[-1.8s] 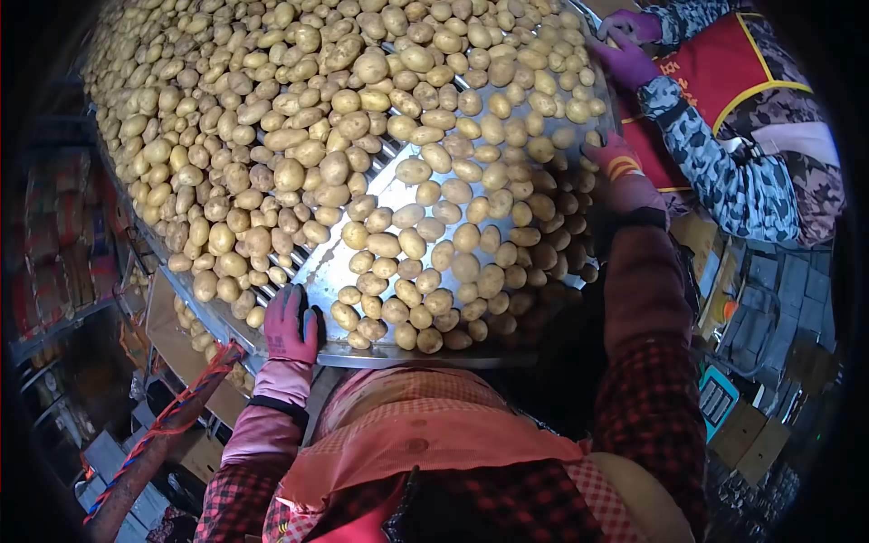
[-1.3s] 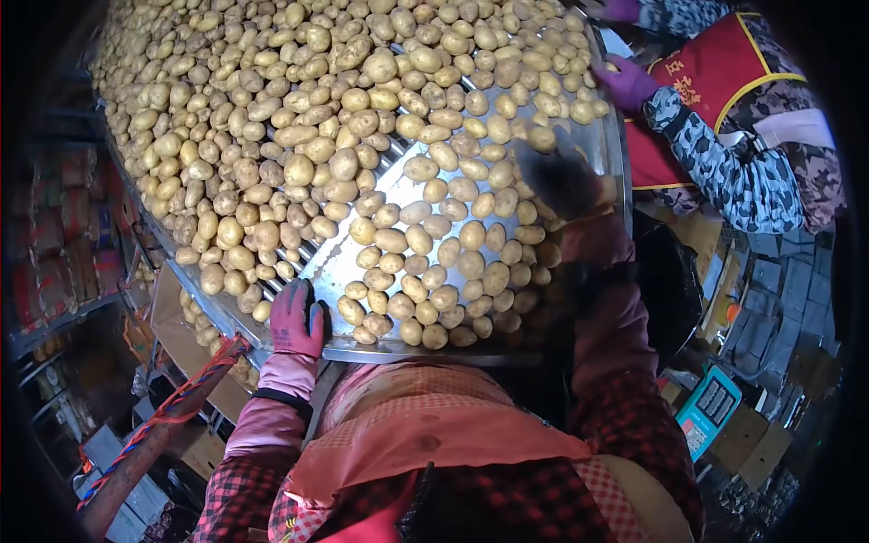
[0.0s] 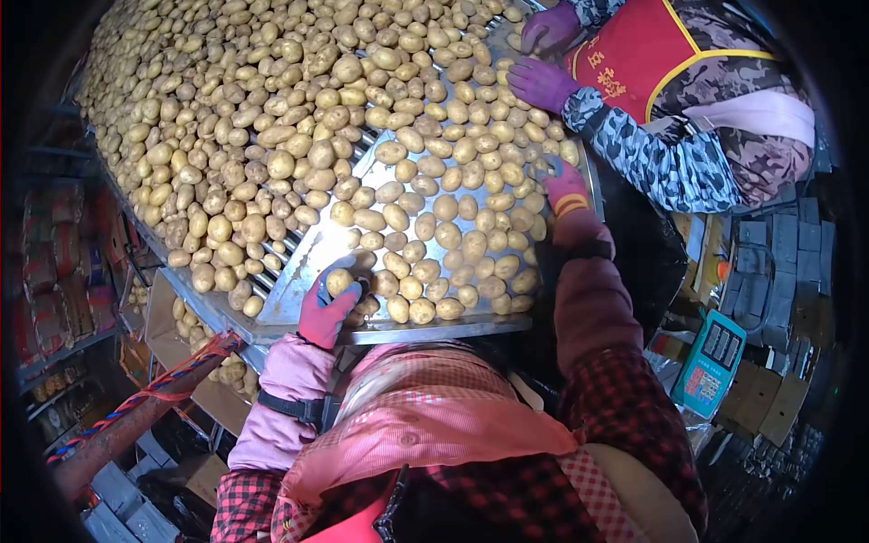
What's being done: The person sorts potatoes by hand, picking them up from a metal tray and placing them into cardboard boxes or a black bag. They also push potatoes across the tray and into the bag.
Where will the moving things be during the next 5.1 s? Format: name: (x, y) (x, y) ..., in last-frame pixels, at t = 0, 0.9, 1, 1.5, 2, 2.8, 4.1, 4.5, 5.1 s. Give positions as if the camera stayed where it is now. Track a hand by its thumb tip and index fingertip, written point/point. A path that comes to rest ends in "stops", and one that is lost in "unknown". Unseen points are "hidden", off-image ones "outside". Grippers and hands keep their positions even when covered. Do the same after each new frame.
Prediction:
pale round potato: (339, 282) (270, 378) (259, 393) (259, 437) hidden hidden hidden hidden hidden
blemished brown potato: hidden (305, 353) (278, 389) (267, 450) hidden hidden hidden hidden hidden
left hand: (355, 293)/(352, 266) (244, 400)/(263, 358) (234, 409)/(255, 375) (257, 445)/(255, 430) (174, 381)/(169, 363) (432, 331)/(439, 302) (352, 335)/(345, 313) (338, 331)/(328, 312) (360, 307)/(357, 283)
right hand: (538, 177)/(552, 156) (307, 360)/(284, 315) (279, 398)/(256, 352) (295, 406)/(293, 384) (372, 403)/(357, 383) (532, 369)/(515, 352) (527, 287)/(535, 257) (496, 268)/(499, 234) (519, 265)/(526, 239)

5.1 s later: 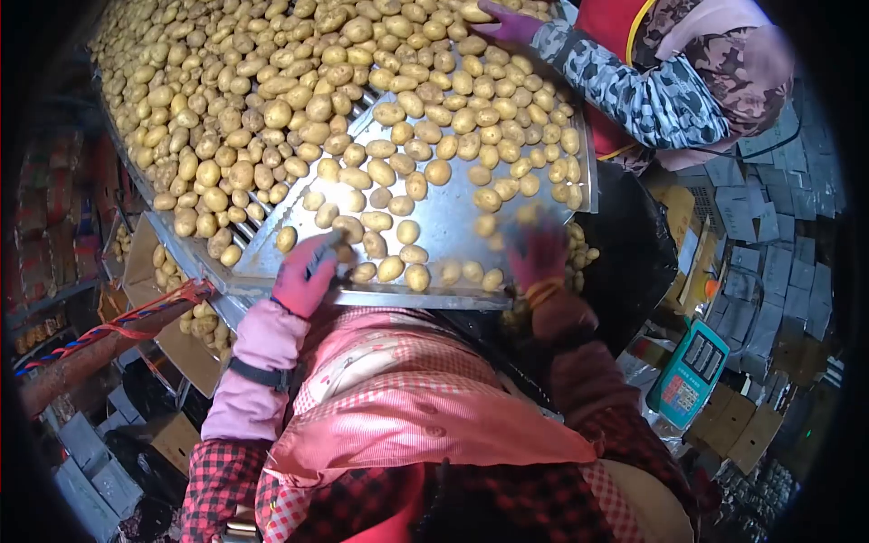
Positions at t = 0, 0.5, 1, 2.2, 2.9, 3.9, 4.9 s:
left hand: (336, 260)/(336, 235) (303, 252)/(291, 228) (375, 239)/(380, 209) (413, 256)/(425, 281) (330, 203)/(356, 210) (375, 221)/(374, 199) (318, 257)/(315, 230)
right hand: (506, 242)/(516, 216) (455, 212)/(444, 178) (452, 260)/(456, 225) (413, 293)/(429, 269) (679, 246)/(679, 232) (499, 241)/(518, 205) (591, 240)/(614, 220)

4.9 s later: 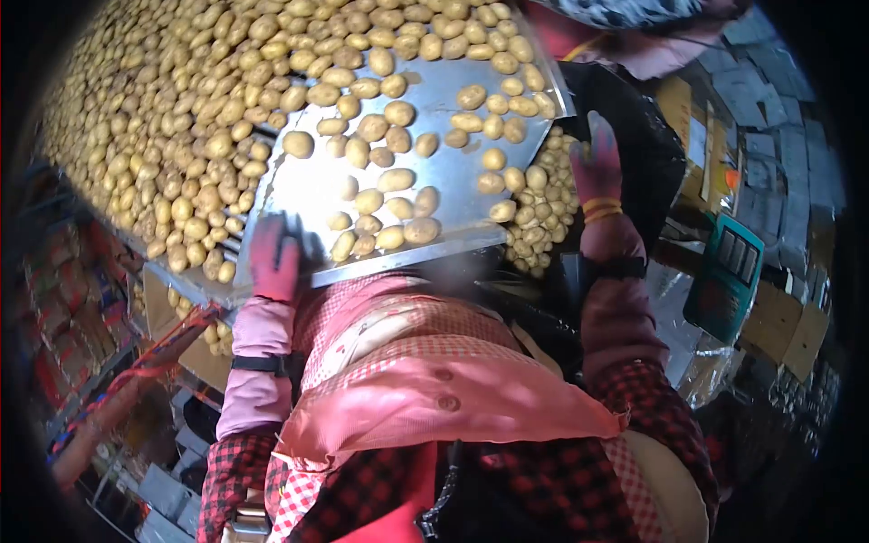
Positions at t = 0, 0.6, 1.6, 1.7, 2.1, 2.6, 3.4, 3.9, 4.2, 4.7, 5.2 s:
left hand: (294, 246)/(284, 223) (352, 250)/(348, 218) (256, 248)/(233, 232) (283, 240)/(262, 217) (351, 266)/(352, 244) (293, 339)/(282, 324) (290, 367)/(284, 355) (286, 376)/(279, 365) (283, 391)/(278, 382) (267, 380)/(255, 366) (248, 264)/(216, 244)
right hand: (571, 146)/(589, 117) (419, 219)/(410, 169) (453, 135)/(455, 103) (451, 142)/(457, 110) (459, 223)/(457, 193) (451, 212)/(461, 185) (349, 236)/(348, 215) (272, 264)/(271, 256) (238, 273)/(239, 267) (229, 274)/(224, 235) (394, 280)/(401, 243)

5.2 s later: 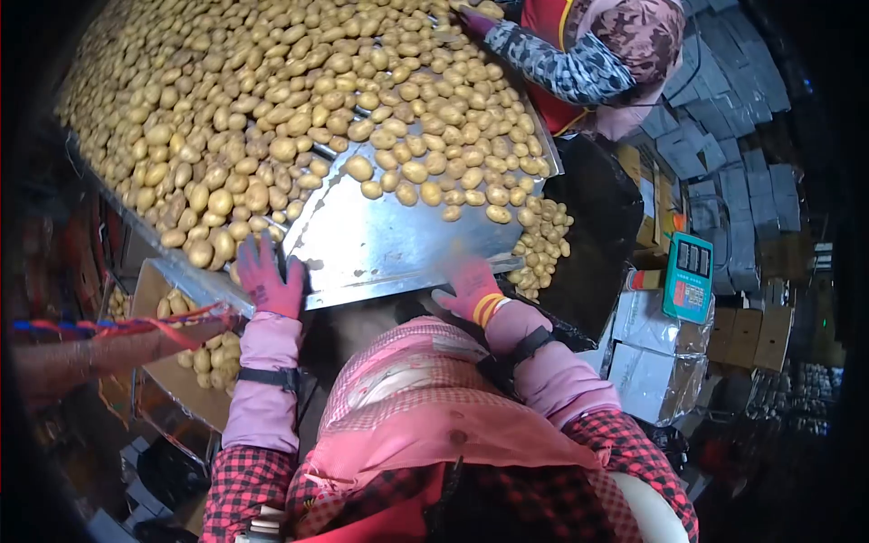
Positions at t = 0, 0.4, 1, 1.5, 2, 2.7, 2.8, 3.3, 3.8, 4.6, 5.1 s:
large oval yellow potato: (358, 168) (358, 168) (358, 168) (358, 168) (358, 168) (313, 276) (309, 292) (303, 325) (308, 328) (309, 345) (302, 373)
round tan potato: hidden hidden hidden hidden hidden hidden (317, 282) (309, 316) (307, 323) (307, 346) (308, 374)
left hand: (296, 264)/(267, 236) (290, 261)/(264, 233) (284, 257)/(265, 232) (284, 255)/(265, 231) (281, 254)/(264, 233) (293, 249)/(310, 230) (305, 267)/(312, 248) (315, 308)/(310, 293) (305, 313)/(299, 297) (305, 345)/(305, 335) (285, 370)/(292, 356)
right hand: (439, 294)/(443, 262) (460, 203)/(468, 181) (438, 136)/(431, 107) (427, 150)/(420, 134) (409, 127)/(397, 105) (320, 211)/(308, 182) (281, 169)/(276, 141) (345, 203)/(331, 196) (306, 188)/(305, 165) (285, 238)/(269, 184) (290, 209)/(284, 167)

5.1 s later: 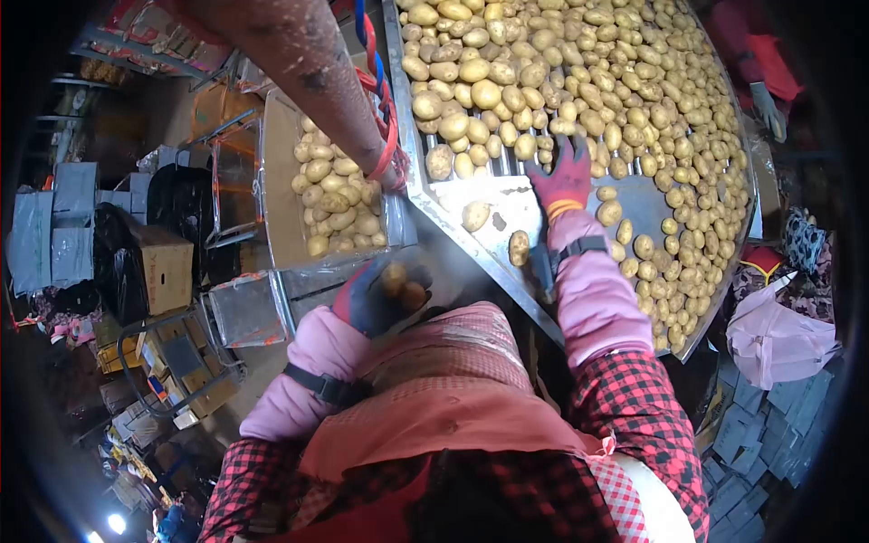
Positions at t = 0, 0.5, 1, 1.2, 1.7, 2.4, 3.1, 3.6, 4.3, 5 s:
large oval yellow potato: (394, 278) (379, 275) (378, 257) (371, 242) (322, 224) hidden hidden hidden hidden hidden
round tan potato: (413, 295) (398, 289) (399, 271) (392, 249) (331, 224) hidden hidden hidden hidden hidden
small yellow potato: (450, 200) (450, 200) (450, 200) (450, 200) (468, 218) (495, 247) (262, 296) hidden hidden hidden
left hand: (400, 272)/(415, 267) (390, 268)/(403, 251) (387, 248)/(408, 231) (402, 265)/(405, 235) (323, 229)/(324, 210) (359, 241)/(359, 220) (222, 299)/(234, 293) (474, 243)/(485, 195) (582, 356)/(609, 334) (525, 280)/(522, 234)
right hand: (531, 166)/(563, 136) (534, 163)/(574, 126) (524, 156)/(545, 116) (525, 162)/(544, 127) (535, 172)/(543, 143) (404, 252)/(396, 224) (450, 322)/(448, 297) (525, 369)/(535, 349) (595, 425)/(610, 410) (611, 377)/(621, 360)

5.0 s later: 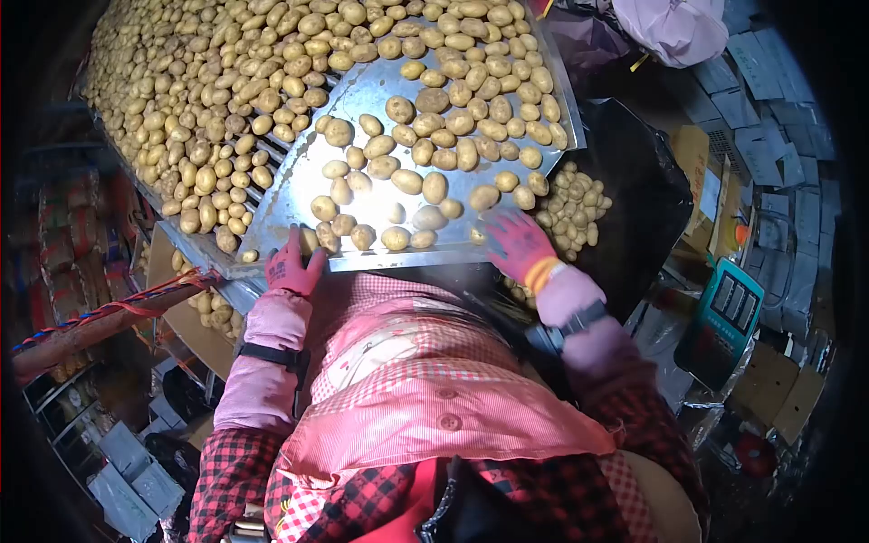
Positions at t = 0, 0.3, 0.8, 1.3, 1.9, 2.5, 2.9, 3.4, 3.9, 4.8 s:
long yellow potato: hidden hidden (492, 141) (106, 121) hidden hidden hidden hidden hidden hidden
brownish oval potato: hidden hidden hidden hidden hidden (321, 220) (321, 220) (321, 220) (321, 220) (264, 308)
left hand: (322, 252)/(293, 226) (368, 244)/(359, 217) (322, 235)/(324, 212) (275, 263)/(271, 248) (247, 193)/(229, 178) (256, 192)/(236, 170) (270, 209)/(249, 191) (283, 208)/(261, 179) (320, 244)/(307, 206) (242, 297)/(265, 282)
right hand: (492, 241)/(490, 217) (505, 174)/(519, 150) (474, 159)/(490, 126) (134, 222)/(114, 179) (430, 219)/(430, 179) (442, 182)/(446, 154) (394, 176)/(401, 131) (371, 172)/(374, 126) (431, 219)/(416, 182) (348, 232)/(347, 205)

